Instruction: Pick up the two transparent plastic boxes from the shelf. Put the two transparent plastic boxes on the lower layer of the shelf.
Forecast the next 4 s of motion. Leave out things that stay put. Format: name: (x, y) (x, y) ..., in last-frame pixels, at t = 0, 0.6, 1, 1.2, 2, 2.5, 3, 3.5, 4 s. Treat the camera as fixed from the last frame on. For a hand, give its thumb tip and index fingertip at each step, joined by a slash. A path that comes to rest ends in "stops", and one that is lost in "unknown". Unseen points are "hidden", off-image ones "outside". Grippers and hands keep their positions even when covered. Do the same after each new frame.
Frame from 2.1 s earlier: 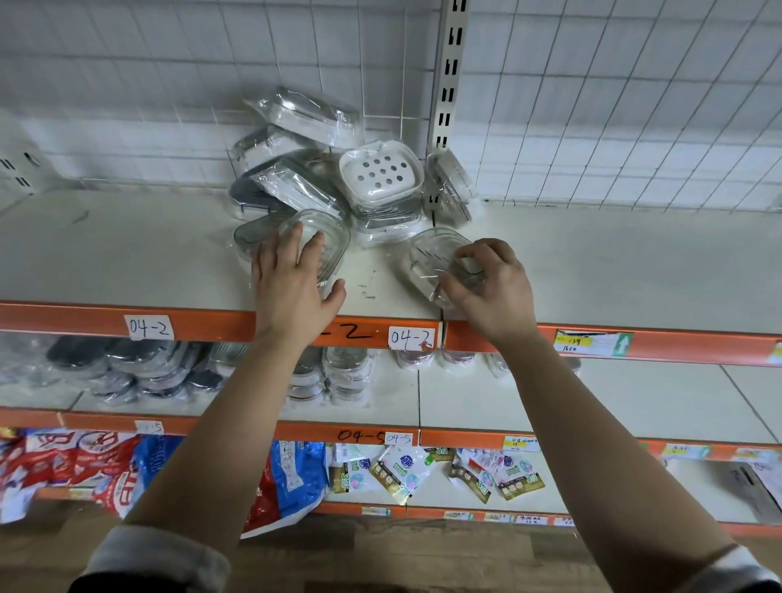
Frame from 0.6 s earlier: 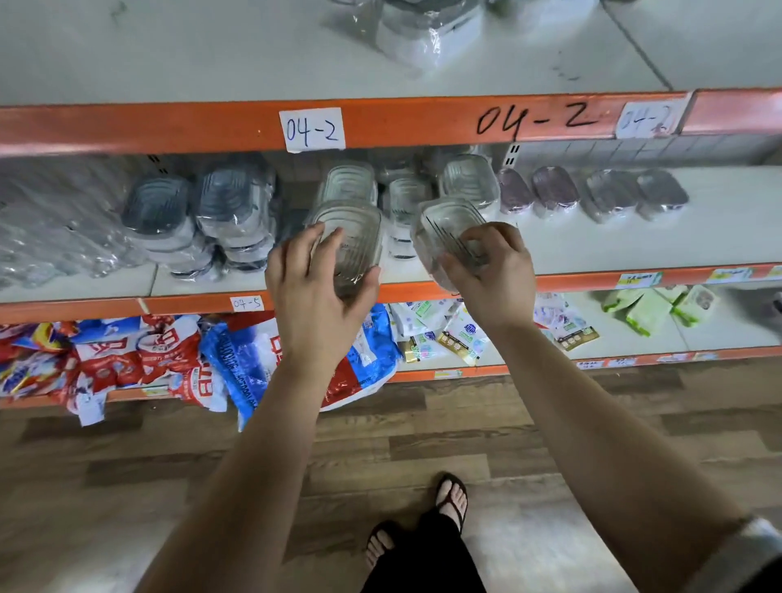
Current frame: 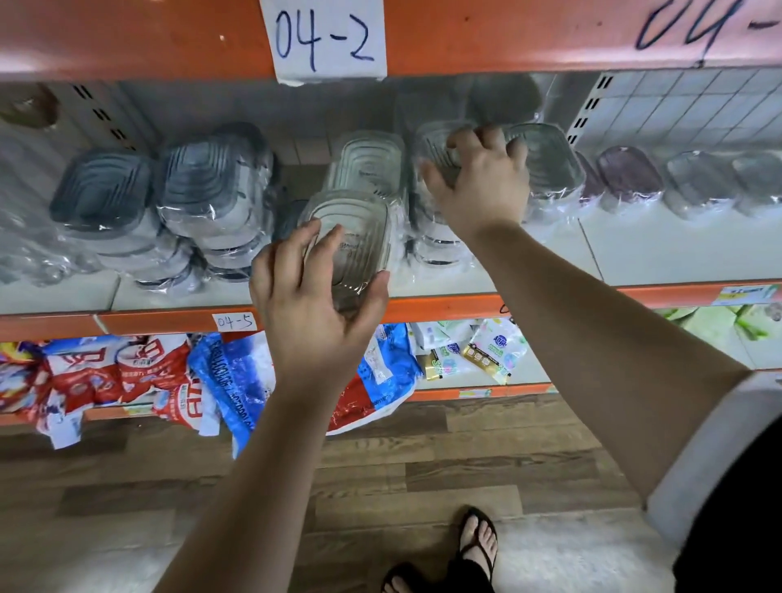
transparent plastic box with greenish lid: (346, 242) (362, 172) (375, 147) (379, 147) (373, 158) stops
transparent plastic box with greenish lid: (442, 161) (458, 173) stops
left hand: (374, 266)/(335, 234) (388, 189)/(350, 164) (417, 162)/(368, 128) (407, 191)/(375, 148) (415, 216)/(403, 188) (515, 241)/(496, 211) outside outside outside
right hand: (426, 155)/(457, 145) (453, 226)/(454, 217) (474, 278)/(473, 268) (484, 287)/(482, 278) (516, 297)/(510, 284) (670, 254)/(645, 241) outside outside outside

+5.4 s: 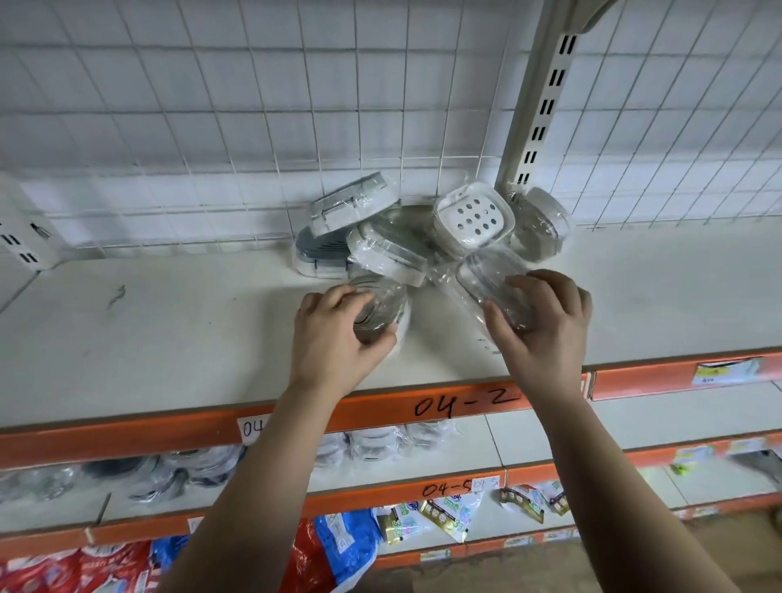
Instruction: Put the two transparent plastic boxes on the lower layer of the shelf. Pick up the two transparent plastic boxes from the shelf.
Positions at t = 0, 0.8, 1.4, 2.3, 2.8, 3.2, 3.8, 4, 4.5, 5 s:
transparent plastic box with greenish lid: (379, 309) (383, 335) (543, 436) (561, 467) (532, 435) (525, 435) (514, 442) (508, 450) (499, 448) (387, 397)
transparent plastic box with gray lid: (495, 285) (526, 333) (753, 451) (650, 463) (596, 383) (567, 355) stops
left hand: (389, 326)/(368, 301) (406, 355)/(377, 324) (606, 479)/(542, 438) (593, 485)/(553, 461) (557, 446)/(527, 428) (550, 447)/(519, 428) (537, 453)/(507, 435) (532, 462)/(501, 443) (524, 468)/(487, 445) (414, 413)/(380, 399)
right hand: (491, 301)/(504, 287) (523, 353)/(525, 329) (767, 485)/(749, 444) (657, 479)/(663, 468) (596, 396)/(603, 389) (570, 367)/(573, 359) (561, 415)/(557, 403) (548, 436)/(541, 423) (522, 456)/(515, 441) (486, 456)/(482, 441)

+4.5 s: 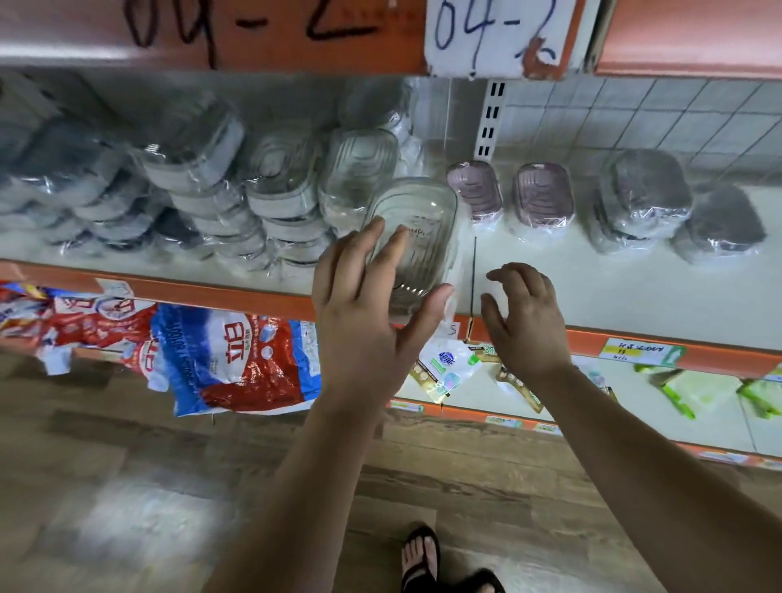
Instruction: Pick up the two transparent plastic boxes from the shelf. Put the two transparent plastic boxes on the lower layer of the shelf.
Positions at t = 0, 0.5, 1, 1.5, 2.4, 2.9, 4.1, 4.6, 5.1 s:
transparent plastic box with greenish lid: (413, 242) (276, 147) (264, 138) (257, 137) (131, 90) hidden hidden hidden hidden
left hand: (439, 275)/(396, 234) (296, 166)/(252, 140) (273, 165)/(249, 134) (299, 202)/(276, 159) (489, 307)/(450, 273) outside outside outside outside
right hand: (489, 295)/(492, 280) (435, 287)/(438, 267) (426, 286)/(429, 268) (431, 288)/(436, 271) (760, 300)/(694, 302) unknown

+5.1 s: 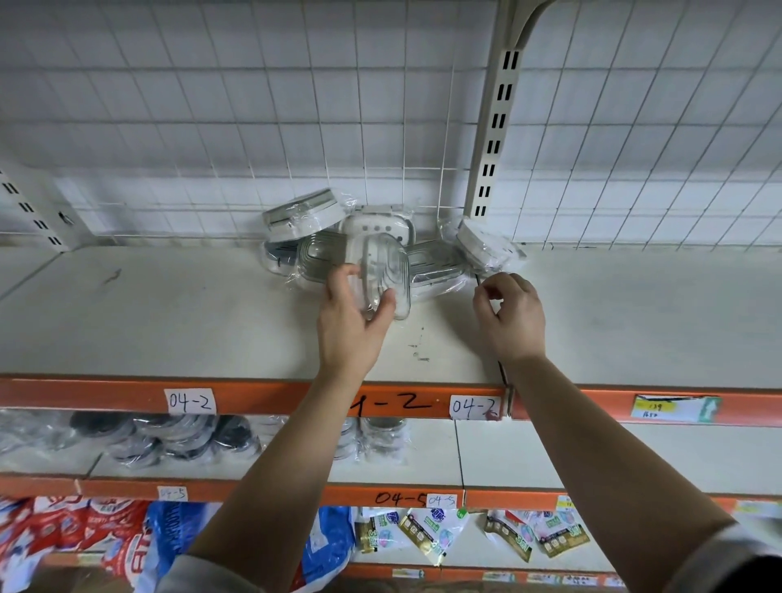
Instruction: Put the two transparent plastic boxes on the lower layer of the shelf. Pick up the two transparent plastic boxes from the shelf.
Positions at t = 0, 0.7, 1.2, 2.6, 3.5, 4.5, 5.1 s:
transparent plastic box with white perforated base: (379, 276) (370, 275) (371, 274) (372, 276) (410, 285) (514, 543) (420, 463)
transparent plastic box with gray lid: (487, 246) (478, 242) (517, 251) (516, 278) (503, 285) (609, 498) (507, 495)
left hand: (392, 290)/(359, 272) (400, 303)/(370, 273) (396, 310)/(369, 273) (396, 310)/(369, 272) (425, 319)/(378, 272) (543, 576)/(467, 507) (436, 481)/(409, 454)
right hand: (483, 291)/(481, 295) (467, 257)/(470, 238) (513, 271)/(508, 259) (551, 261)/(551, 259) (488, 319)/(517, 286) (666, 586)/(646, 520) (511, 532)/(516, 500)

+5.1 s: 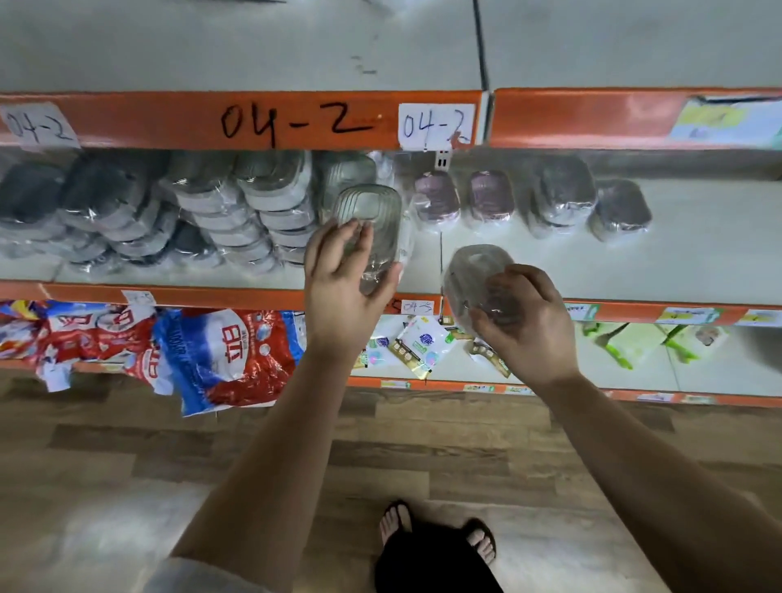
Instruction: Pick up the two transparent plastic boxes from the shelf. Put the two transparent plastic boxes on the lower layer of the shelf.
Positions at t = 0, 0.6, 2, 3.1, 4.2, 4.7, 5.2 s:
transparent plastic box with white perforated base: (369, 232) (353, 165) hidden hidden (352, 177) stops
transparent plastic box with gray lid: (481, 287) (446, 272) (641, 219) (641, 184) (658, 191) stops
left hand: (391, 256)/(360, 228) (374, 189)/(345, 164) (523, 271)/(512, 254) (513, 276)/(502, 264) (523, 256)/(512, 240) (564, 266)/(546, 243) (496, 81)/(475, 70)
right hand: (476, 310)/(489, 286) (432, 289)/(449, 270) (630, 239)/(645, 227) (624, 193)/(629, 186) (577, 232)/(584, 216) (624, 254)/(613, 243) (633, 33)/(616, 35)

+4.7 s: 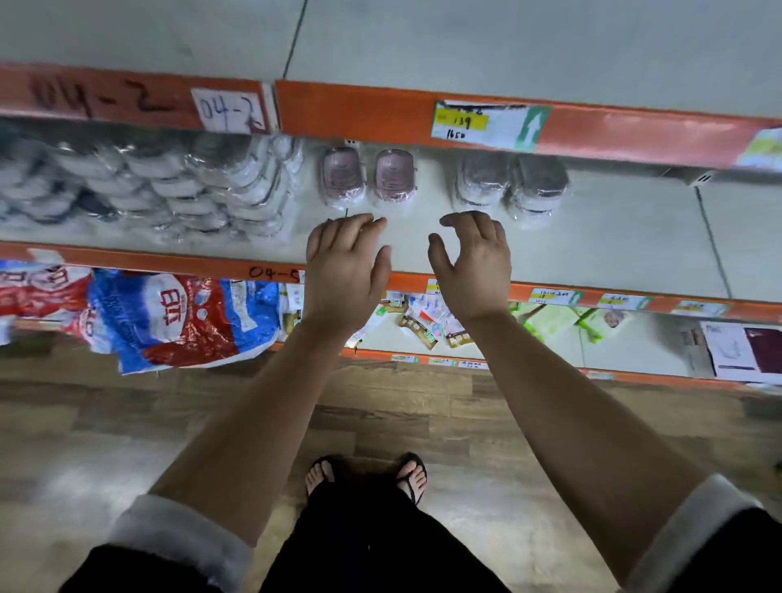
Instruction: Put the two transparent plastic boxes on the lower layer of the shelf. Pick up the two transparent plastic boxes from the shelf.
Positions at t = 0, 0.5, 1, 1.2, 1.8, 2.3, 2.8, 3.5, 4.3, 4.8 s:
transparent plastic box with greenish ribbed lid: hidden outside outside outside outside outside (167, 1) (100, 195) (68, 215) (108, 195)
transparent plastic box with greenish ribbed lid: hidden outside outside outside outside outside outside (109, 220) (90, 214) (142, 140)
left hand: (381, 243)/(375, 221) (222, 77)/(219, 62) outside outside outside outside (127, 14)/outside (64, 254)/(63, 188) (53, 246)/(29, 207) (93, 222)/(67, 190)
right hand: (437, 235)/(441, 225) (326, 42)/(338, 40) outside outside outside outside outside (150, 254)/(209, 190) (115, 244)/(160, 222) (155, 151)/(185, 132)

